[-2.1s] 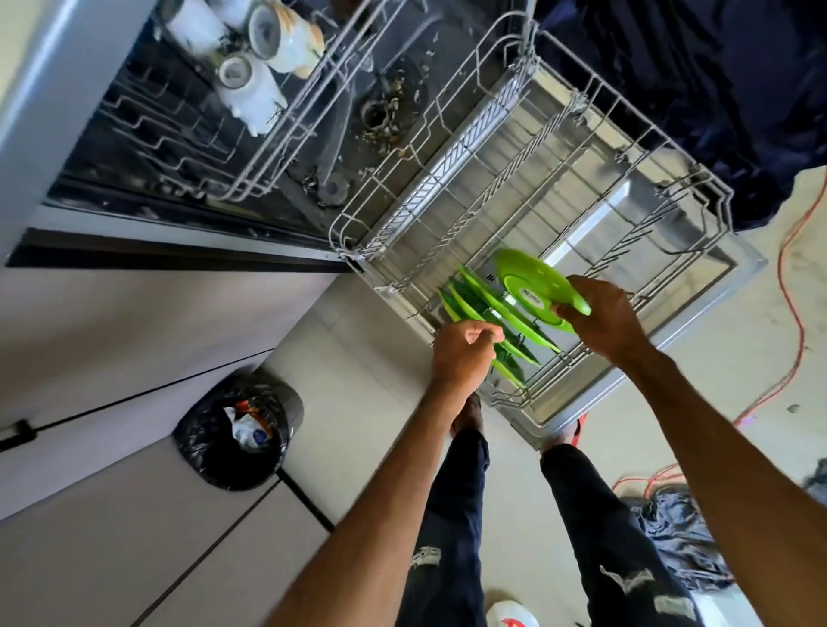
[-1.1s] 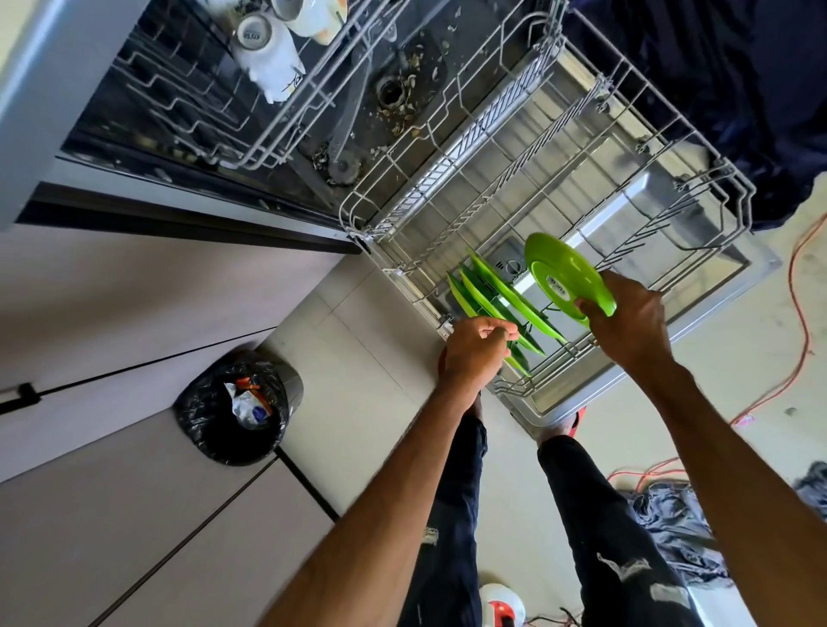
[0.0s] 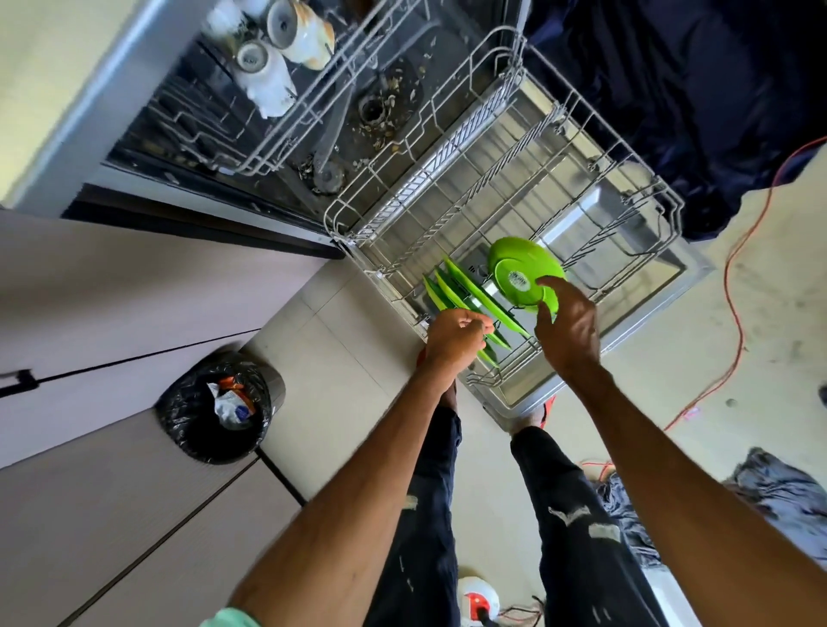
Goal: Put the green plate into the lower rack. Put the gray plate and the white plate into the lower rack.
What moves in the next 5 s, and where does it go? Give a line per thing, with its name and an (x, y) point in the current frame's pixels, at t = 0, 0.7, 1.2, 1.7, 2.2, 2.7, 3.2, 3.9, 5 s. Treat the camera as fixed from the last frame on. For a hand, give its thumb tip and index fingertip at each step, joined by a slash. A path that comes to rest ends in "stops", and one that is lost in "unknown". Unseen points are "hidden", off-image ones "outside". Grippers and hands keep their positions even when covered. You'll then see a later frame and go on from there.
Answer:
left hand: (475, 331)/(488, 329) (455, 565)/(472, 568) outside outside outside outside outside outside outside
right hand: (548, 300)/(543, 282) (600, 487)/(565, 472) outside outside outside outside outside outside outside

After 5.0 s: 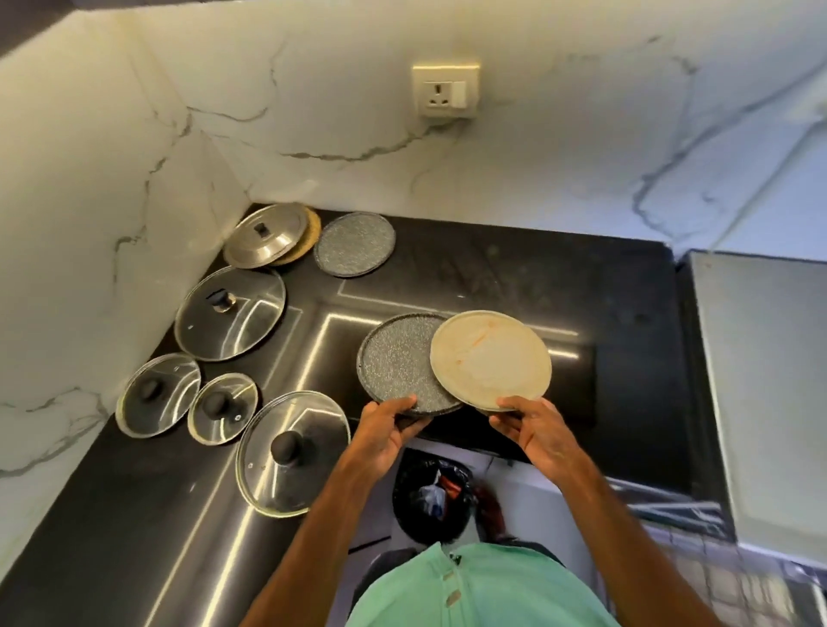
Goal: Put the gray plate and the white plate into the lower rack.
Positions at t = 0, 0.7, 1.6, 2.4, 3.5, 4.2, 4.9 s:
off-white plate: (491, 361) outside outside outside outside stops
gray speckled plate: (406, 365) outside outside outside outside outside outside
left hand: (415, 402)/(413, 397) outside outside outside outside outside outside
right hand: (499, 403)/(498, 389) outside outside outside outside outside outside

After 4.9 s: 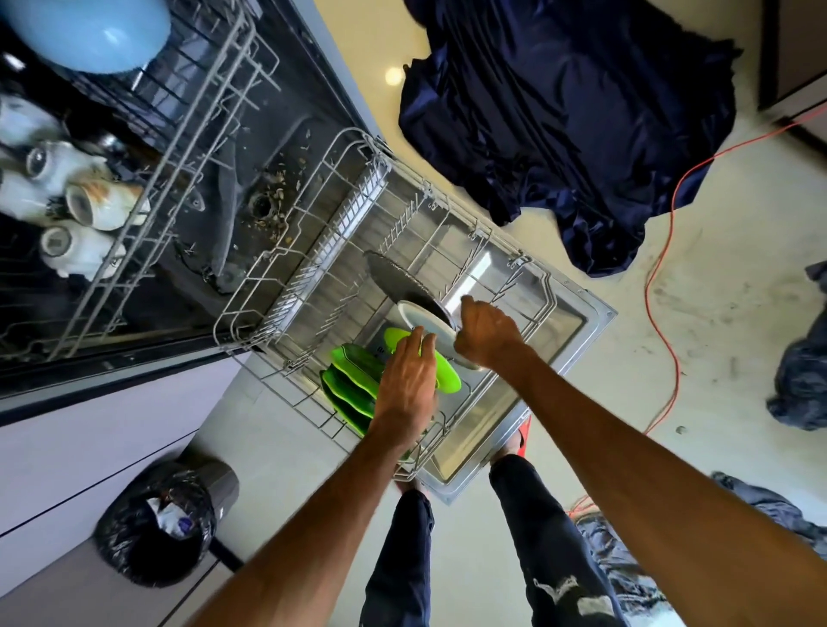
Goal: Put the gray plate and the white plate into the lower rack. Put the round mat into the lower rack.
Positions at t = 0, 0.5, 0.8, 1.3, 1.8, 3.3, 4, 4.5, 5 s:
gray speckled plate: (406, 287) (407, 285) (452, 317) (436, 307) (438, 345) hidden hidden hidden hidden
left hand: (435, 384)/(429, 326) (434, 367)/(429, 301) (436, 365)/(449, 317) (430, 380)/(426, 309) (355, 560)/(342, 480) outside outside outside outside
right hand: (462, 336)/(467, 305) (430, 286)/(431, 288) (478, 308)/(472, 306) (456, 329)/(467, 318) (472, 459)/(485, 430) outside outside outside outside

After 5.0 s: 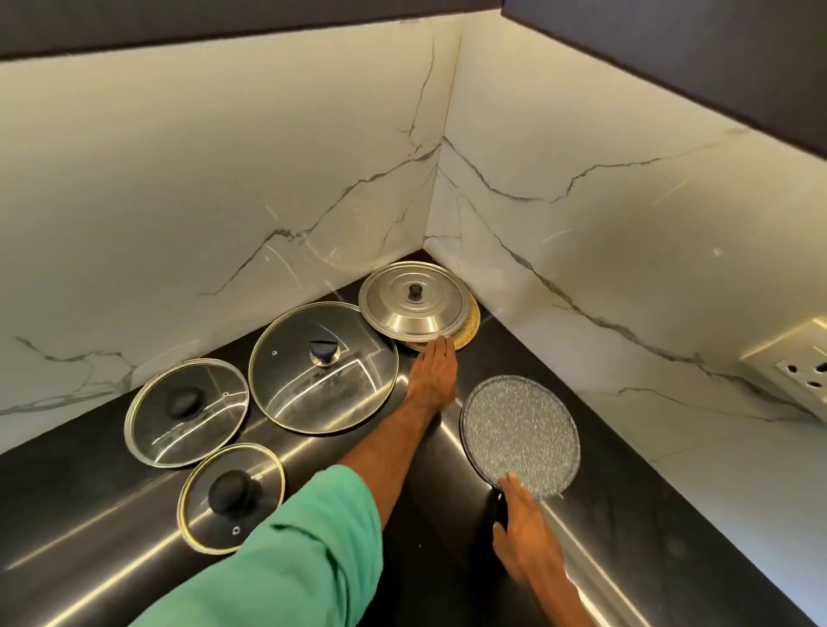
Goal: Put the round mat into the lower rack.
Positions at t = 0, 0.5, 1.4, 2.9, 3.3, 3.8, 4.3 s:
gray speckled plate: (519, 436) (523, 438) (526, 440) (514, 427) (529, 445) (573, 527) (600, 581)
round tan mat: (467, 321) (467, 321) (467, 321) (432, 311) (436, 327) (454, 393) (454, 525)
steel pot lid with black knob: (413, 300) (449, 339) (433, 339) (333, 354) stops
left hand: (445, 382)/(445, 337) (438, 407)/(450, 383) (432, 347)/(442, 325) (422, 358)/(433, 335) (445, 391)/(452, 373) (471, 459)/(488, 436) (462, 541)/(402, 456)
right hand: (500, 522)/(509, 472) (499, 524)/(512, 474) (496, 528)/(512, 481) (494, 476)/(486, 481) (501, 517)/(504, 519) (522, 560)/(522, 552) (583, 623)/outside

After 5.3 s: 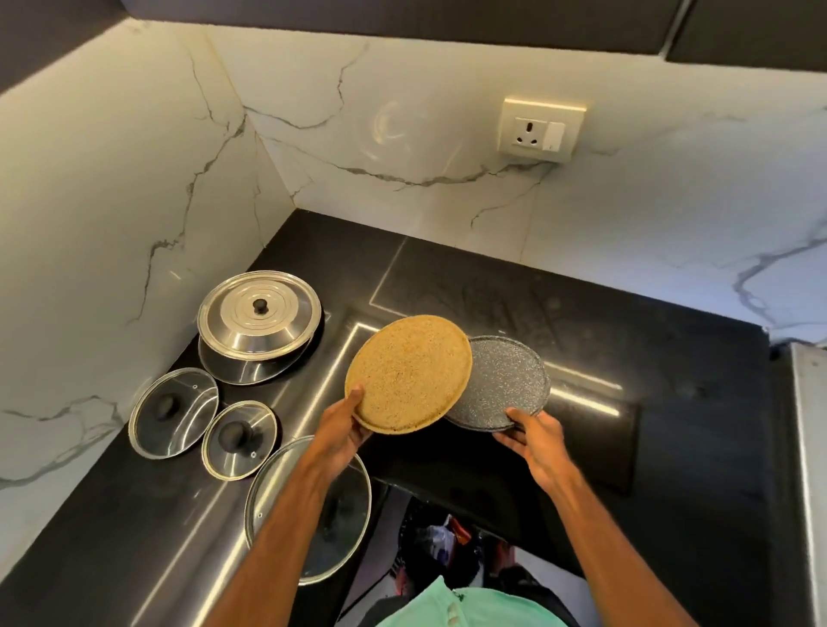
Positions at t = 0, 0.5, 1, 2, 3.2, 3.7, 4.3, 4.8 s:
gray speckled plate: (499, 383) (661, 611) outside outside outside outside stops
round tan mat: (408, 374) (560, 521) outside outside outside outside outside outside
left hand: (363, 390)/(374, 395) (501, 532)/(508, 526) outside outside outside outside outside outside
right hand: (508, 413)/(508, 406) outside outside outside outside outside outside outside

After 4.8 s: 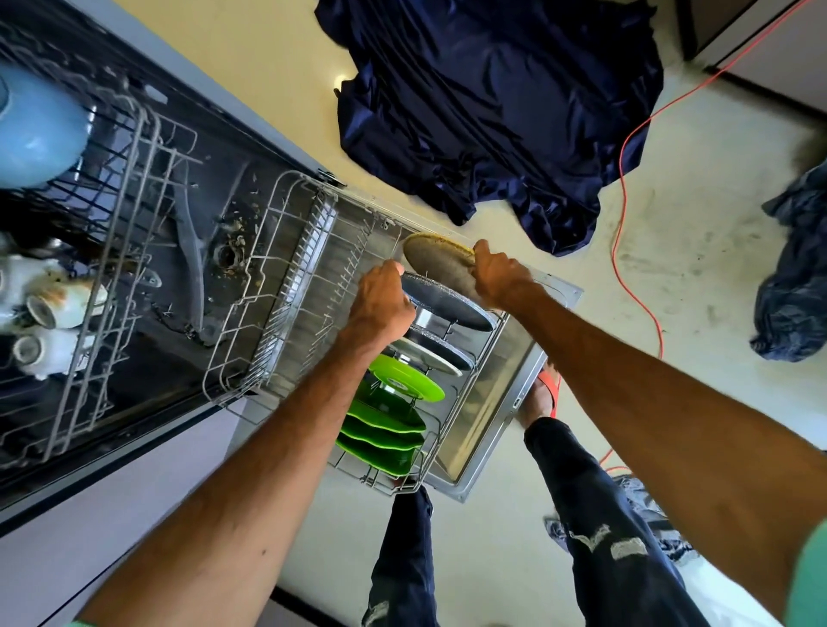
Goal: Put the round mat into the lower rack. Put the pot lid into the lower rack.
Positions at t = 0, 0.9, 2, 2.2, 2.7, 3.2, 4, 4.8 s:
round tan mat: (442, 262) (456, 276) (456, 276) (456, 276) hidden hidden hidden hidden
left hand: (401, 300)/(398, 268) (327, 426)/(331, 393) outside outside outside outside outside outside
right hand: (475, 275)/(484, 248) (440, 397)/(421, 380) outside outside outside outside outside outside

